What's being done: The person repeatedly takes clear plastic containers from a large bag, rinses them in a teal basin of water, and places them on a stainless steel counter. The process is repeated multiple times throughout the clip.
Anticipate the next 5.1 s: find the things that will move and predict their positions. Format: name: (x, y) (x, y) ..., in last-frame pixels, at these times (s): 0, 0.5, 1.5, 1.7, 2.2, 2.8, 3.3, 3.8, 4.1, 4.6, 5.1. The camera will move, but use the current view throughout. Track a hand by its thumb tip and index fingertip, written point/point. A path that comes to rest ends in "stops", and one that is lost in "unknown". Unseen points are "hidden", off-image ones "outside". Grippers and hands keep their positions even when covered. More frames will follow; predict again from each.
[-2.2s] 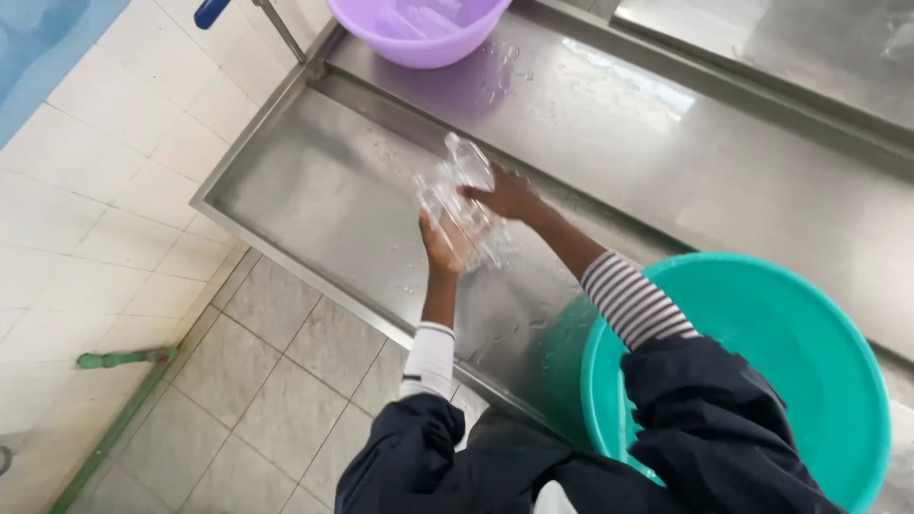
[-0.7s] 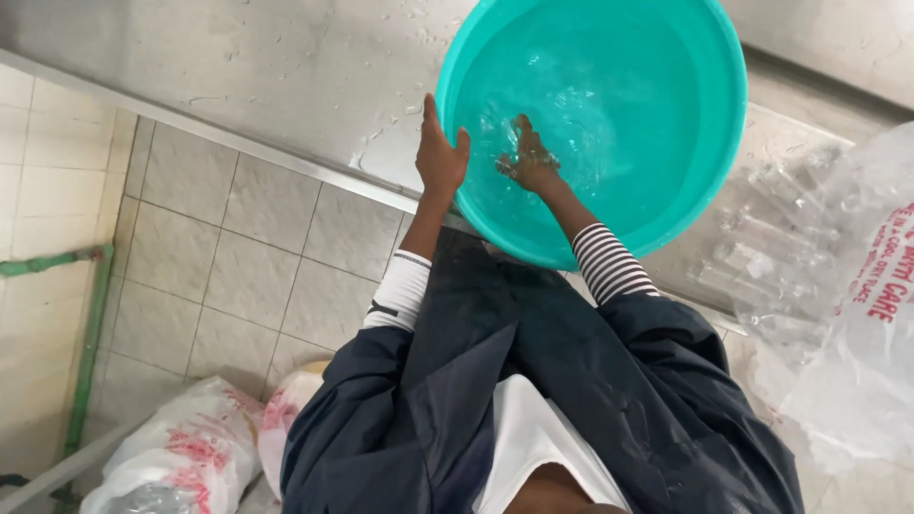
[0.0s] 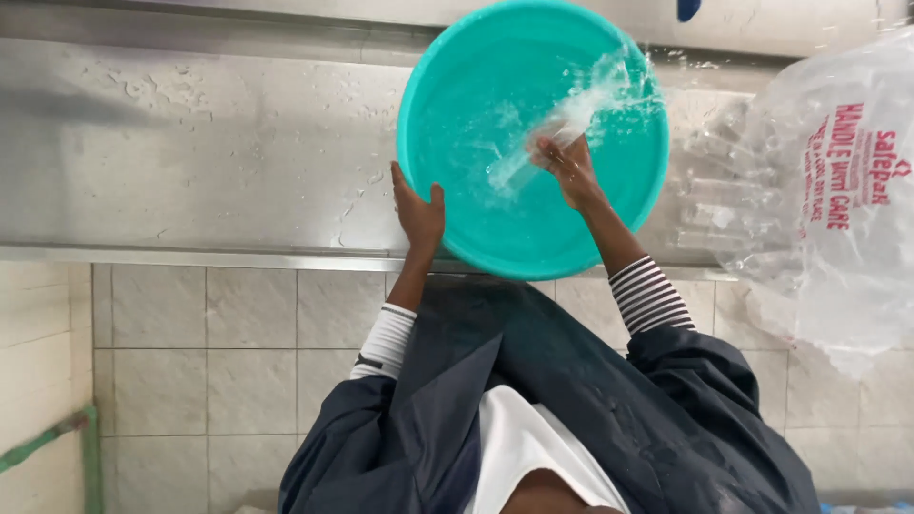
clear plastic bottle: (550, 137) (500, 151) hidden hidden hidden hidden hidden hidden hidden hidden hidden
bunch of clear plastic bottles: hidden hidden hidden hidden hidden (737, 198) (737, 198) (700, 210) (706, 199) (718, 173) (652, 138)
left hand: (437, 186)/(392, 161) (512, 184)/(512, 122) outside unknown
right hand: (550, 137)/(562, 120) (528, 130)/(486, 121) (606, 206)/(587, 194) (614, 184)/(609, 168) (759, 241)/(764, 227) (791, 238)/(804, 168) (789, 196)/(864, 146) (735, 245)/(723, 246) (759, 216)/(738, 226) (778, 180)/(726, 176) (707, 150)/(689, 122)

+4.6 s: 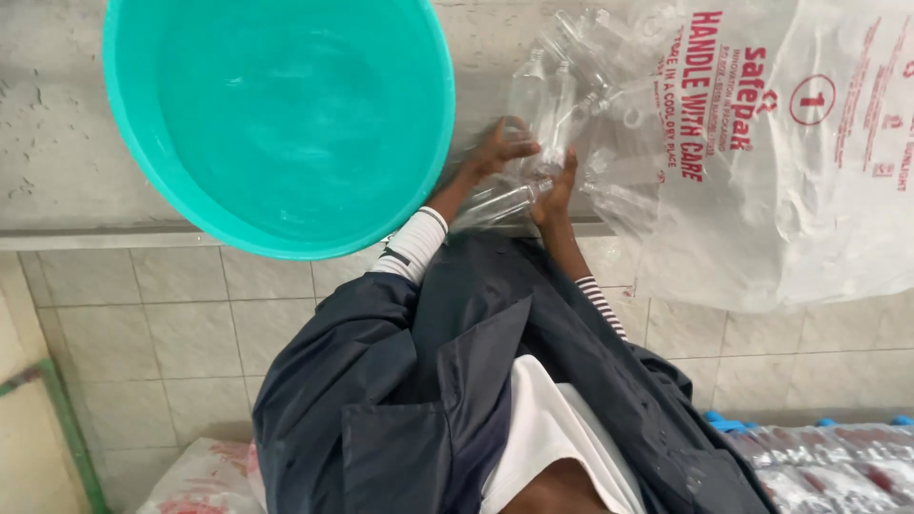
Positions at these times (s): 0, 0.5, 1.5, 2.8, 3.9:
large clear plastic bag with red print: (764, 150) (764, 150) (804, 151) (789, 110) (703, 105)
bunch of clear plastic bottles: (543, 121) (378, 100) hidden hidden hidden
left hand: (540, 145)/(525, 123) (362, 138)/(333, 74) (581, 195)/(572, 176) (566, 190)/(561, 187) (480, 202)/(463, 198)
right hand: (576, 136)/(534, 128) (435, 115)/(436, 74) (611, 140)/(606, 86) (778, 105)/(750, 132) (533, 140)/(496, 105)

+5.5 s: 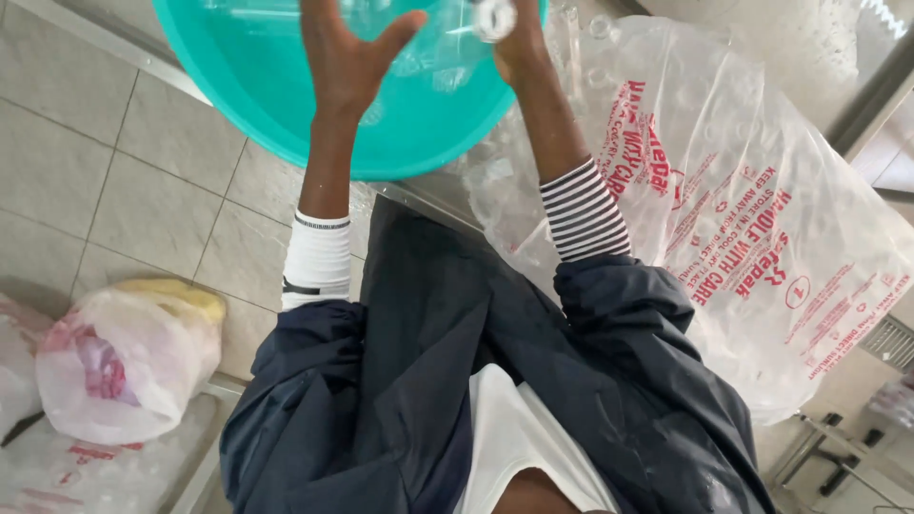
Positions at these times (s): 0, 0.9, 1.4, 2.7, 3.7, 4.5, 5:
bunch of clear plastic bottles: hidden hidden hidden outside (386, 26) (375, 19) (370, 17)
left hand: (419, 18)/outside (521, 71)/(483, 48) (524, 80)/(524, 71) outside (390, 1)/outside outside (384, 4)/outside
right hand: (647, 33)/outside (509, 145)/(560, 91) (556, 112)/(571, 94) (380, 10)/outside outside/(438, 15) outside/(400, 8) outside

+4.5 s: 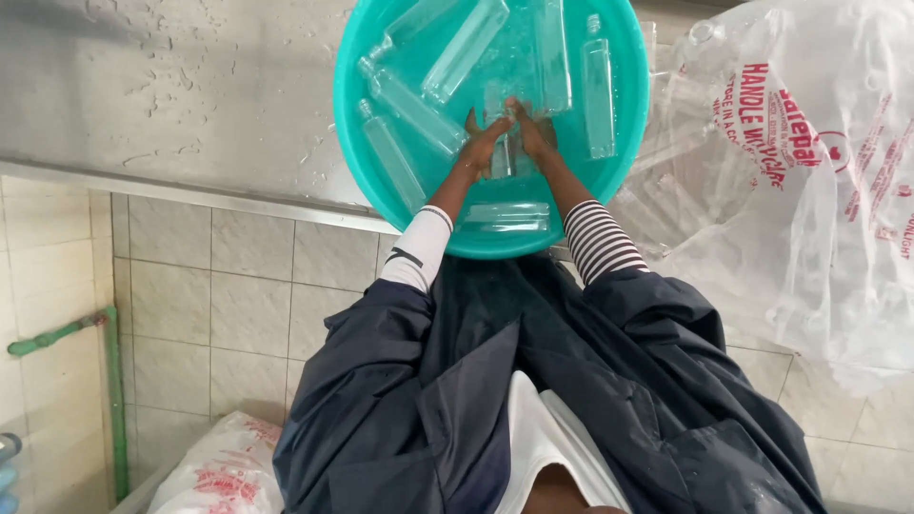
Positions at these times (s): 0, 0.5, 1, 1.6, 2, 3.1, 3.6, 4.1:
bunch of clear plastic bottles: (506, 131) (501, 131) (533, 79) (517, 92) (562, 75) (240, 24) hidden hidden
left hand: (514, 115)/(471, 111) (515, 119)/(476, 113) (549, 94)/(495, 19) (531, 98)/(469, 34) (480, 69)/(542, 56) (256, 56)/(287, 38) unknown

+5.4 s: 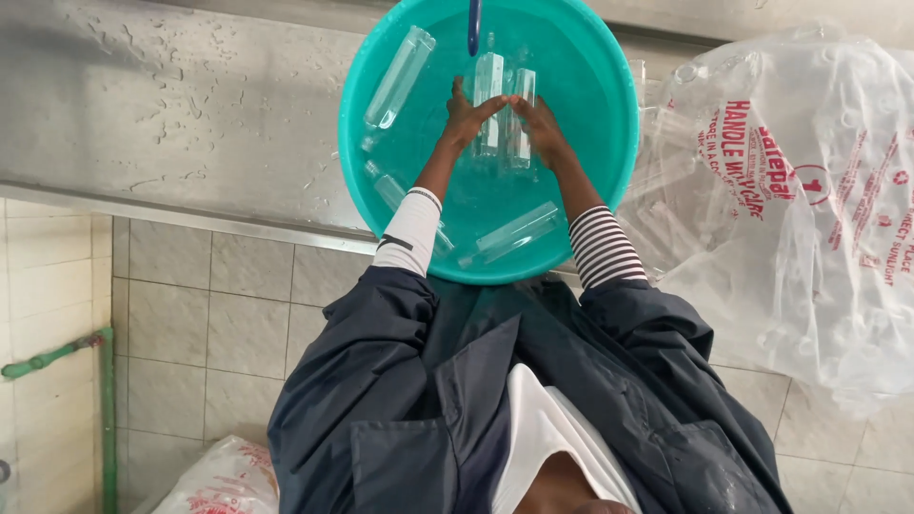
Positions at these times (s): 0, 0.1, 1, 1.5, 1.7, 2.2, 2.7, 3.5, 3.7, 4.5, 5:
bunch of clear plastic bottles: (503, 111) (502, 116) (498, 131) (515, 38) (529, 36) (511, 10) (472, 55) (488, 79) (518, 75) (518, 99) (491, 93)
left hand: (505, 98)/(454, 77) (506, 99)/(456, 76) (504, 112)/(457, 85) (519, 76)/outside (532, 59)/outside (511, 43)/outside (463, 42)/(450, 30) (478, 60)/(487, 58) (470, 53)/(522, 67) (476, 102)/(513, 91) (450, 104)/(508, 96)
right hand: (513, 96)/(522, 92) (513, 95)/(537, 91) (514, 124)/(522, 105) (528, 72)/(565, 14) (546, 51)/(585, 11) (517, 41)/outside (487, 30)/(513, 3) (519, 41)/(526, 43) (493, 10)/(525, 9) (458, 55)/(485, 39) (425, 62)/(470, 29)

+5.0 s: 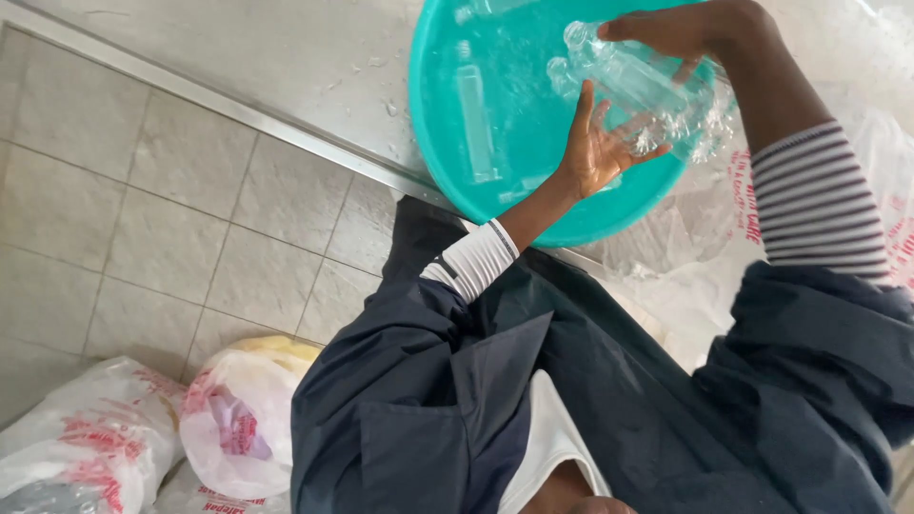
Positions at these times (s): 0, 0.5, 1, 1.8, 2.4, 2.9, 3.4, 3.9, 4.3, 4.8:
bunch of clear plastic bottles: (643, 93) outside outside hidden hidden hidden hidden hidden hidden hidden
clear plastic bottle: (476, 117) (476, 117) (476, 117) (476, 117) (476, 117) (516, 70) (544, 12) (572, 80) (552, 81) (560, 79)
clear plastic bottle: (558, 177) (558, 177) (558, 177) (558, 177) (558, 177) (641, 4) (586, 2) (597, 89) (573, 86) (580, 85)
clear plastic bottle: (552, 22) (552, 22) (552, 22) (552, 22) (552, 22) (552, 22) (564, 3) (589, 87) (566, 92) (573, 89)
left hand: (585, 88)/(608, 95) outside outside outside (523, 147)/(486, 92) (515, 75)/(478, 69) (554, 49)/(537, 43) (573, 78)/(529, 75) (561, 85)/(501, 70) (568, 82)/(512, 67)
right hand: (599, 40)/(632, 21) outside unknown

